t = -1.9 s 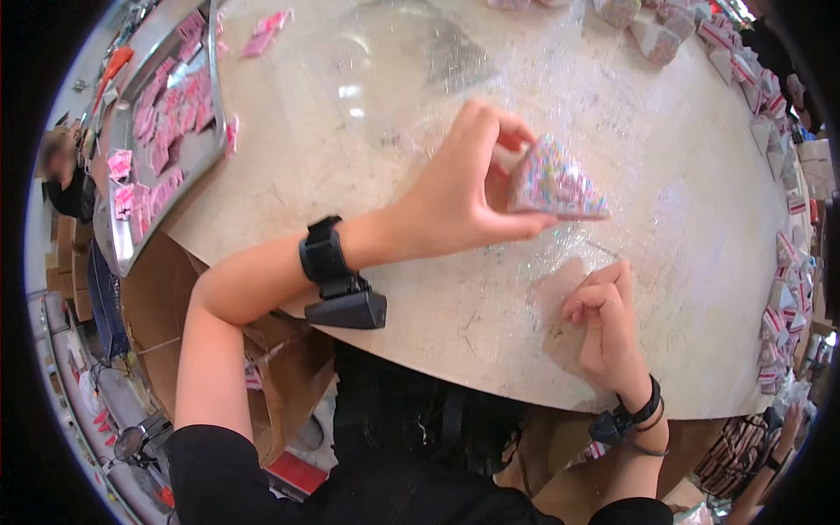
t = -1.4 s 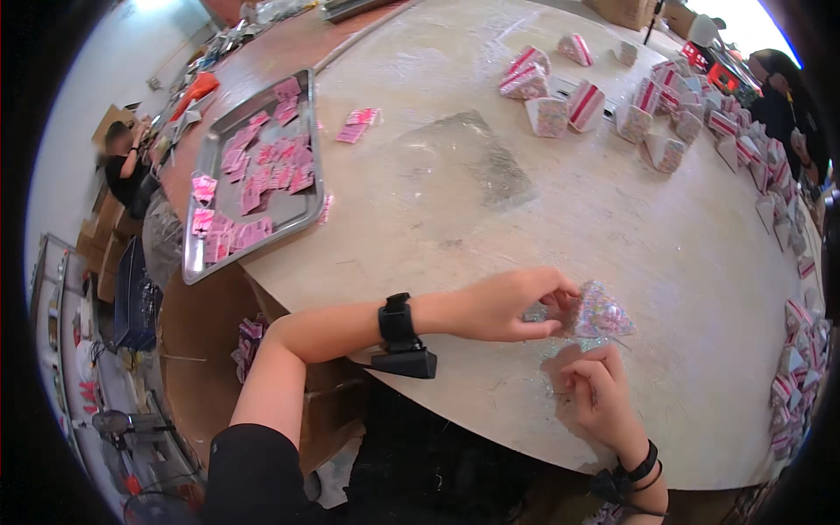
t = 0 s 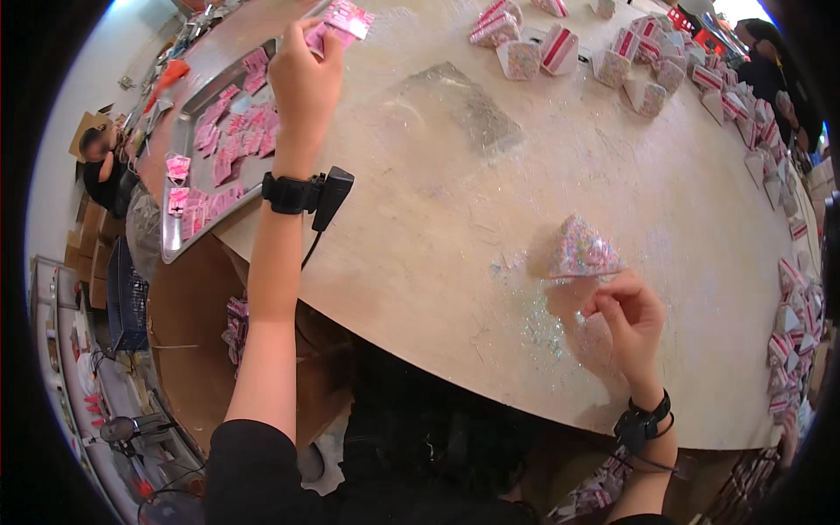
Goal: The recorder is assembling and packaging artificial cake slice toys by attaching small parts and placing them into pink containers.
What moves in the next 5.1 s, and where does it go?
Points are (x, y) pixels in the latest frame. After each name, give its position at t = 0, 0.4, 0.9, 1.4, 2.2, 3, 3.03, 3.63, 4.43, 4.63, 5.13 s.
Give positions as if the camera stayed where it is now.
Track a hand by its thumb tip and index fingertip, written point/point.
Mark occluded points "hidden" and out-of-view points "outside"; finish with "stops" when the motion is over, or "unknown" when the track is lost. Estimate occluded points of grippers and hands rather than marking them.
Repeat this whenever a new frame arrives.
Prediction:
pink paper hang tag: (349, 20) (573, 283) (579, 288) (590, 322) (551, 342) (521, 322) (524, 319) (532, 316) (547, 339) (552, 345) (540, 379)
pink paper hang tag: (328, 37) (558, 299) (560, 304) (537, 346) (490, 189) (525, 214) stops
left hand: (331, 34)/(316, 30) (561, 249)/(580, 245) (534, 285)/(584, 285) (515, 349)/(518, 357) (518, 261)/(531, 205) (518, 334)/(523, 315) (519, 331)/(522, 314) (518, 323)/(506, 316) (503, 377)/(521, 356) (501, 369)/(530, 327) (497, 382)/(543, 341)
right hand: (596, 300)/(597, 293) (615, 309)/(616, 303) (604, 332)/(613, 322) (591, 348)/(602, 338) (568, 345)/(575, 336) (544, 344)/(551, 336) (544, 344)/(551, 336) (580, 313)/(581, 306) (578, 311)/(577, 296) (574, 330)/(565, 298) (530, 357)/(551, 280)

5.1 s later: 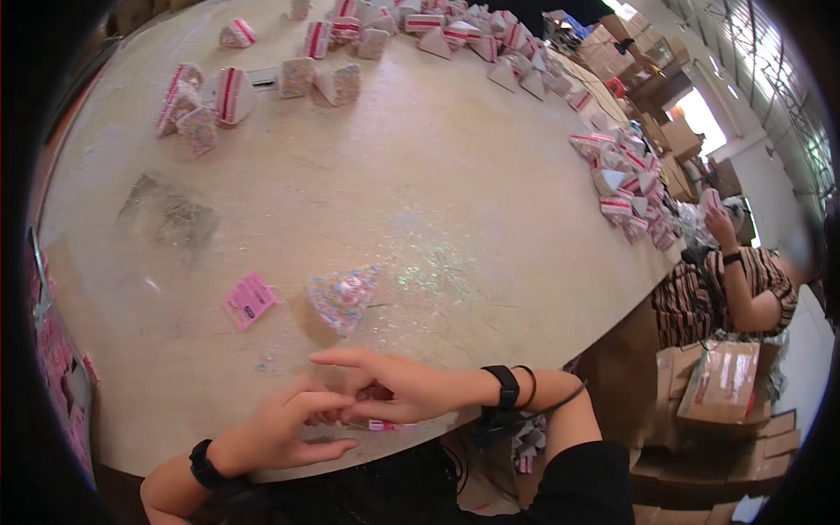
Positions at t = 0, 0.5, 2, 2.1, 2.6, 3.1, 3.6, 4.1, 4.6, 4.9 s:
sprinkled cake slice toy: (341, 298) (341, 298) (341, 298) (341, 298) (320, 342) (327, 377) (332, 375) (336, 381) (345, 382) (342, 373)
pink paper hang tag: (381, 423) (380, 416) (373, 342) (363, 333) (372, 381) (378, 380) (378, 373) (382, 372) (388, 384) (389, 387)
left hand: (349, 449)/(349, 401) (332, 417)/(334, 397) (310, 397)/(305, 385) (297, 410)/(284, 382) (319, 373)/(299, 299) (325, 396)/(307, 335) (334, 401)/(311, 336) (338, 404)/(319, 343) (353, 392)/(331, 351) (337, 373)/(346, 376)
right hand: (354, 416)/(314, 346) (354, 407)/(317, 351) (391, 319)/(398, 313) (377, 311)/(375, 307) (378, 375)/(375, 367) (382, 374)/(377, 365) (380, 376)/(376, 371) (382, 373)/(378, 367) (390, 369)/(383, 369) (398, 382)/(388, 378)

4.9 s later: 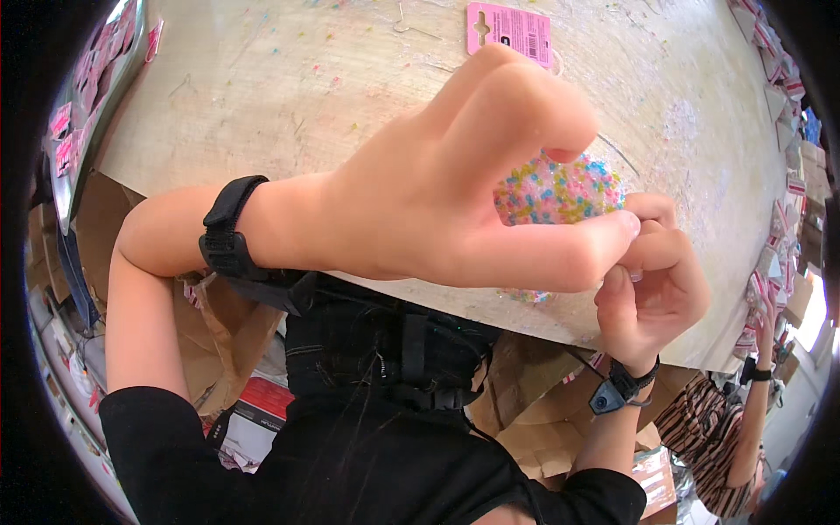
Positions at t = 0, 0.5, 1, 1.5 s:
sprinkled cake slice toy: (554, 203) (558, 203) (545, 225) (539, 202)
pink paper hang tag: (596, 268) (599, 279) (601, 292) (617, 186)
left hand: (547, 199)/(602, 225) (540, 228)/(587, 242) (531, 273)/(605, 170) (522, 252)/(565, 141)
right hand: (596, 266)/(611, 260) (598, 259)/(606, 256) (631, 262)/(637, 250) (602, 231)/(615, 223)

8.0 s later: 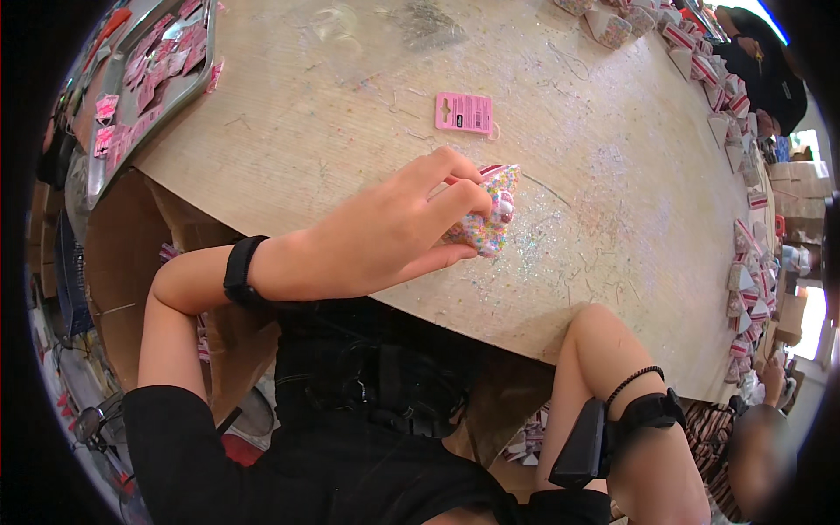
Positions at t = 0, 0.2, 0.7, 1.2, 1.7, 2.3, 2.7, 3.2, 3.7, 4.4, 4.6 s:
left hand: (462, 251)/(479, 208) (459, 251)/(477, 211) (457, 271)/(458, 217) (436, 78)/(428, 98) (442, 118)/(430, 123) (438, 98)/(454, 79) (441, 121)/(462, 84) (441, 126)/(461, 91) (430, 122)/(457, 99) stops

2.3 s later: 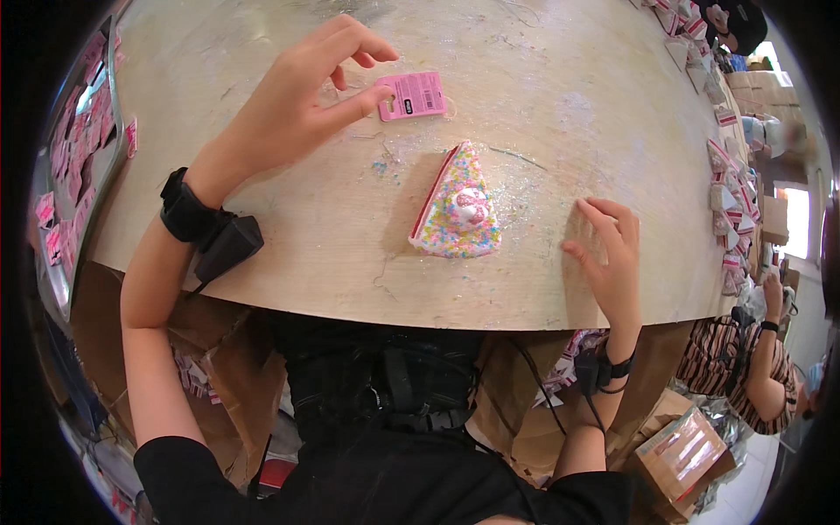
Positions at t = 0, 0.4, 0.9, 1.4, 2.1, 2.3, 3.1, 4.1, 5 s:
pink paper hang tag: (409, 96) (410, 94) (406, 90) (401, 104) (399, 107) (400, 109) (394, 109) (444, 162) (461, 186)
left hand: (372, 86)/(386, 60) (381, 109)/(396, 62) (383, 115)/(397, 71) (369, 114)/(394, 81) (365, 112)/(389, 81) (366, 117)/(391, 84) (361, 117)/(386, 83) (399, 156)/(414, 139) (424, 177)/(440, 137)
right hand: (571, 240)/(586, 205) (569, 189)/(570, 180) (506, 108)/(504, 96) (531, 136)/(538, 111) (534, 133)/(544, 129) (538, 134)/(552, 121) (525, 133)/(541, 126) (520, 164)/(547, 177) (505, 199)/(561, 224)

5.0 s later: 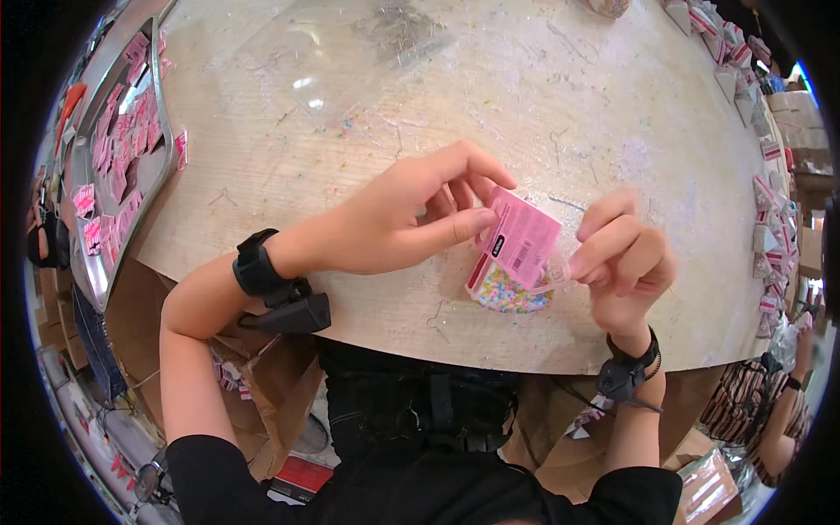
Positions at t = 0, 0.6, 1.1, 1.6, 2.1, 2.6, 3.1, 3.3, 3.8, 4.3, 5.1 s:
sprinkled cake slice toy: (509, 285) (509, 285) (509, 285) (509, 285) (509, 285) (509, 285) (525, 283) (520, 257) (515, 289) (505, 296) (523, 296)
pink paper hang tag: (520, 238) (563, 258) (530, 305) (522, 276) (537, 271) (525, 296) (680, 267) (644, 274) (548, 288) (547, 276) (565, 266)
left hand: (486, 228)/(503, 187) (539, 269)/(558, 307) (513, 263)/(565, 267) (494, 278)/(528, 257) (484, 272)/(511, 263) (474, 280)/(522, 274) (507, 313)/(583, 216) (508, 282)/(551, 213) (519, 288)/(539, 240) (517, 281)/(531, 240) (516, 277)/(544, 235)
right hand: (561, 256)/(611, 284) (572, 274)/(611, 199) (532, 294)/(532, 291) (527, 291)/(529, 288) (525, 280)/(531, 262) (532, 291)/(529, 275) (720, 243)/(724, 244) (615, 254)/(617, 254) (562, 281)/(567, 274) (555, 278)/(558, 274) (557, 275)/(562, 279)

